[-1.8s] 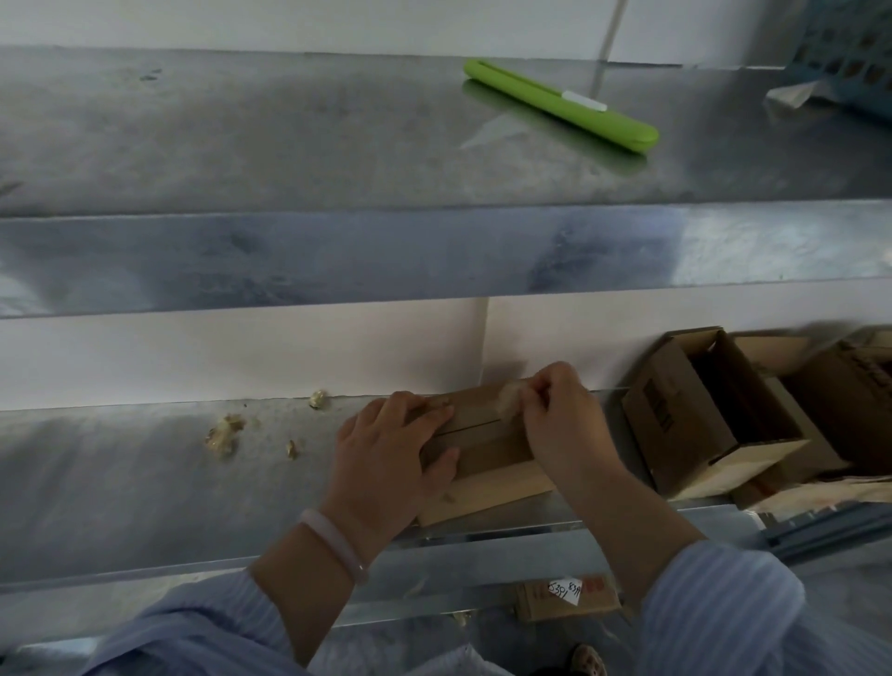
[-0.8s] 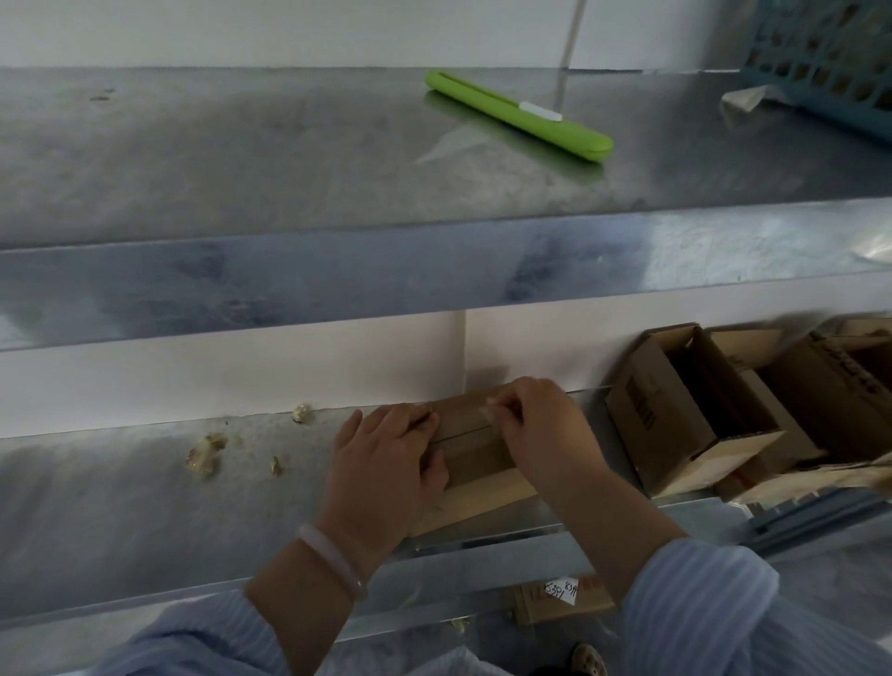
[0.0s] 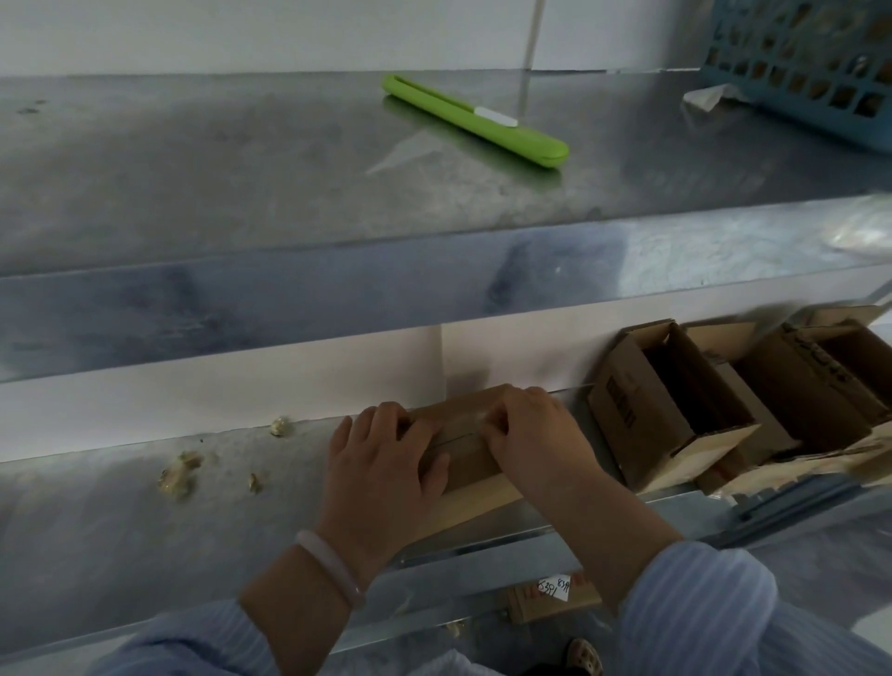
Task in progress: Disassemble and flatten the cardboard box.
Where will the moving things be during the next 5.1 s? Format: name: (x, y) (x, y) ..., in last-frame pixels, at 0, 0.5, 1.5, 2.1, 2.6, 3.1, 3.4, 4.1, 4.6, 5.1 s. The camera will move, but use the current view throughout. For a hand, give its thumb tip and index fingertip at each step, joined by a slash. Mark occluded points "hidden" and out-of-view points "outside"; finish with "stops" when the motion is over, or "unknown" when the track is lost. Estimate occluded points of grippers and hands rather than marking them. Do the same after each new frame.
brown cardboard box with blue-and-white label: (449, 463) (455, 462) (467, 463) stops
strip of brownish packing tape: (486, 417) (538, 409) (542, 425) hidden hidden hidden hidden (568, 466) (565, 405) (572, 380)
right hand: (485, 414)/(494, 417) (526, 402)/(525, 409) (545, 416)/(547, 412) (532, 431)/(522, 432) (531, 441)/(528, 441) (538, 451)/(542, 448) (535, 453)/(532, 440) (563, 452)/(575, 446) (566, 397)/(571, 397) (578, 375)/(574, 383)

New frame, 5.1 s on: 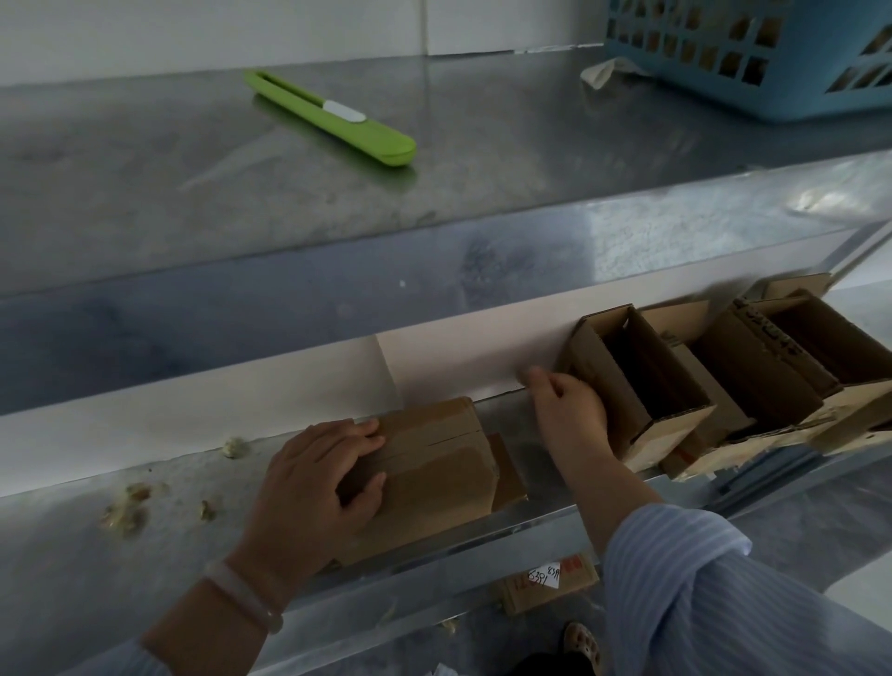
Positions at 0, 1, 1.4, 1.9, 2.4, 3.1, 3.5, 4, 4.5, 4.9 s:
brown cardboard box with blue-and-white label: (414, 478) (414, 477) (415, 479) (414, 480) (415, 479) (413, 479) (407, 478) (378, 483) (374, 479) (370, 469)
strip of brownish packing tape: (525, 375) (514, 393) (520, 422) hidden hidden hidden hidden hidden hidden hidden
left hand: (383, 477)/(382, 443) (382, 477)/(381, 443) (383, 476)/(382, 442) (383, 476)/(382, 443) (383, 475)/(383, 442) (384, 475)/(383, 442) (368, 456)/(367, 421) (274, 475)/(286, 464) (309, 498)/(298, 438) (367, 492)/(294, 427)
right hand: (530, 370)/(527, 377) (522, 389)/(521, 390) (523, 418)/(520, 412) (525, 455)/(520, 440) (519, 453)/(513, 454) (531, 443)/(530, 441) (511, 414)/(507, 402) (478, 430)/(452, 433) (453, 416)/(439, 436) (393, 487)/(426, 390)

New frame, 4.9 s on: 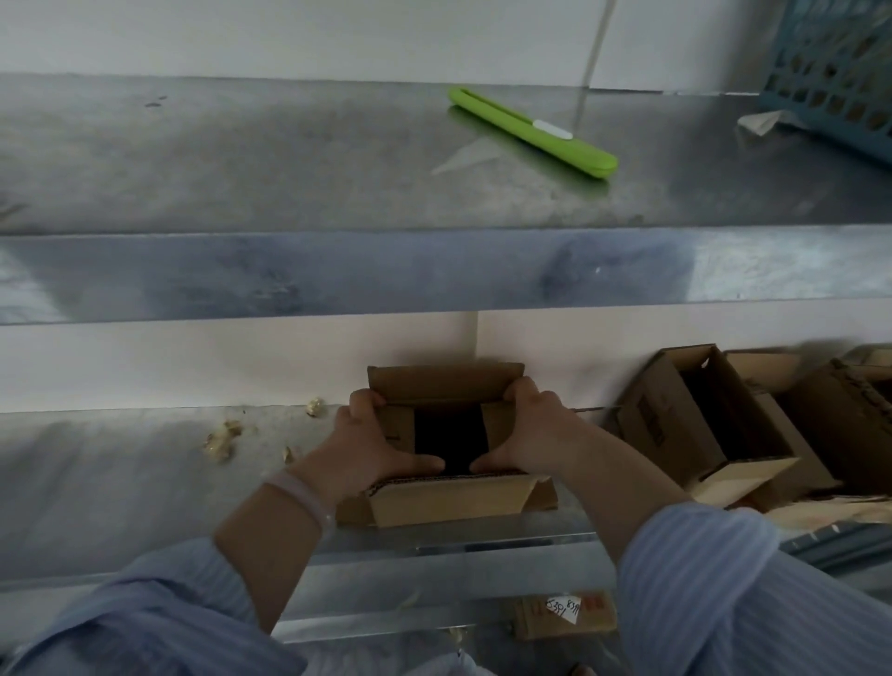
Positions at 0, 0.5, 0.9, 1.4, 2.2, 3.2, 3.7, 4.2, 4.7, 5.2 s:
brown cardboard box with blue-and-white label: (446, 449) (453, 450) (459, 492) (447, 518) (444, 484) (430, 543) (128, 612) outside outside outside
left hand: (443, 467)/(382, 398) (353, 482)/(391, 398) (398, 566)/(432, 508) (443, 537)/(432, 454) (453, 510)/(435, 439) (355, 605)/(317, 598) outside outside outside outside
right hand: (467, 469)/(505, 389) (554, 466)/(528, 410) (514, 504)/(529, 471) (508, 510)/(525, 471) (469, 490)/(491, 423) (517, 526)/(533, 498) (233, 574)/(265, 532) outside outside outside

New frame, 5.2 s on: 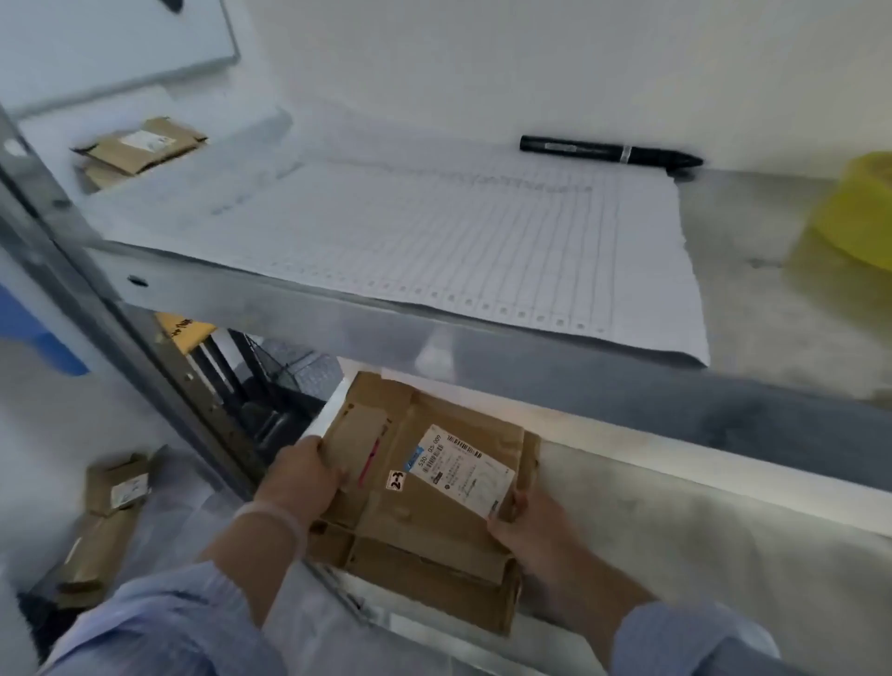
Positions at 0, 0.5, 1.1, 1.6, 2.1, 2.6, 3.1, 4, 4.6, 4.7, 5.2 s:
left hand: (336, 463)/(324, 452) (535, 510)/(544, 459) unknown
right hand: (483, 515)/(493, 491) (617, 570)/(650, 521) unknown

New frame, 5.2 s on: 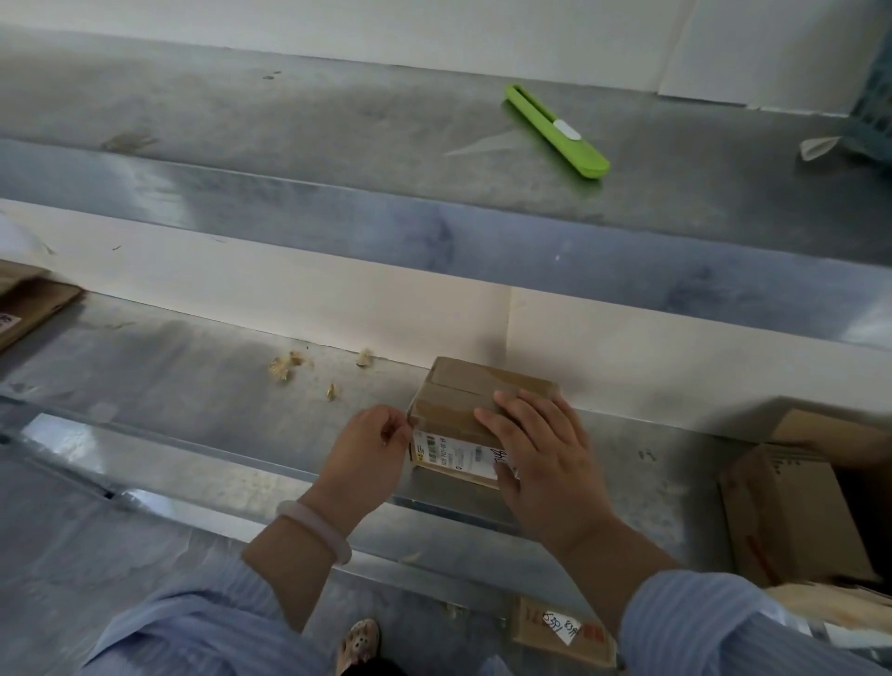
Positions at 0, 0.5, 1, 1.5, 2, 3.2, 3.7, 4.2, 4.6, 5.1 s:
small brown cardboard box with white label: (481, 422) (471, 427) (469, 422) (467, 421) (464, 415) (483, 445) (483, 451) stops
left hand: (401, 426)/(407, 440) (394, 439)/(399, 451) (403, 429)/(400, 441) (415, 430)/(400, 433) (407, 427)/(405, 431) (413, 403)/(413, 409) (402, 387)/(409, 393) (442, 422)/(444, 399) (412, 379)/(415, 387) (453, 408)/(456, 386)
right hand: (501, 460)/(485, 409) (494, 463)/(479, 415) (491, 459)/(478, 411) (488, 465)/(480, 405) (459, 441)/(463, 384) (487, 471)/(482, 419) (490, 477)/(486, 424) stops

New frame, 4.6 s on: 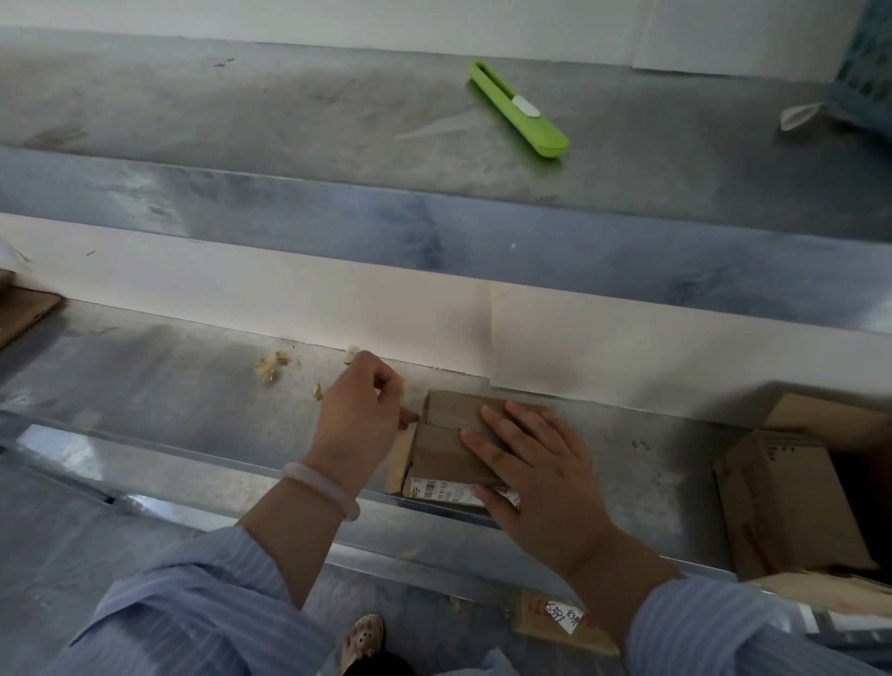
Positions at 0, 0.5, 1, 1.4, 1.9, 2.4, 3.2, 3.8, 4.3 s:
small brown cardboard box with white label: (471, 453) (471, 451) (473, 453) (474, 453) (475, 451) (474, 448) (510, 435) (510, 444) (507, 447)
left hand: (393, 376)/(395, 384) (436, 404)/(438, 382) (395, 369)/(401, 372) (421, 404)/(428, 393) (378, 367)/(390, 361) (396, 353)/(408, 341) (529, 453)/(523, 396) (525, 458)/(525, 401) (517, 459)/(520, 403)
right hand: (478, 479)/(471, 427) (477, 478)/(471, 425) (477, 482)/(473, 429) (478, 481)/(472, 430) (500, 478)/(486, 427) (504, 477)/(497, 429) (554, 472)/(553, 470) (556, 468)/(563, 445) (564, 477)/(564, 473)

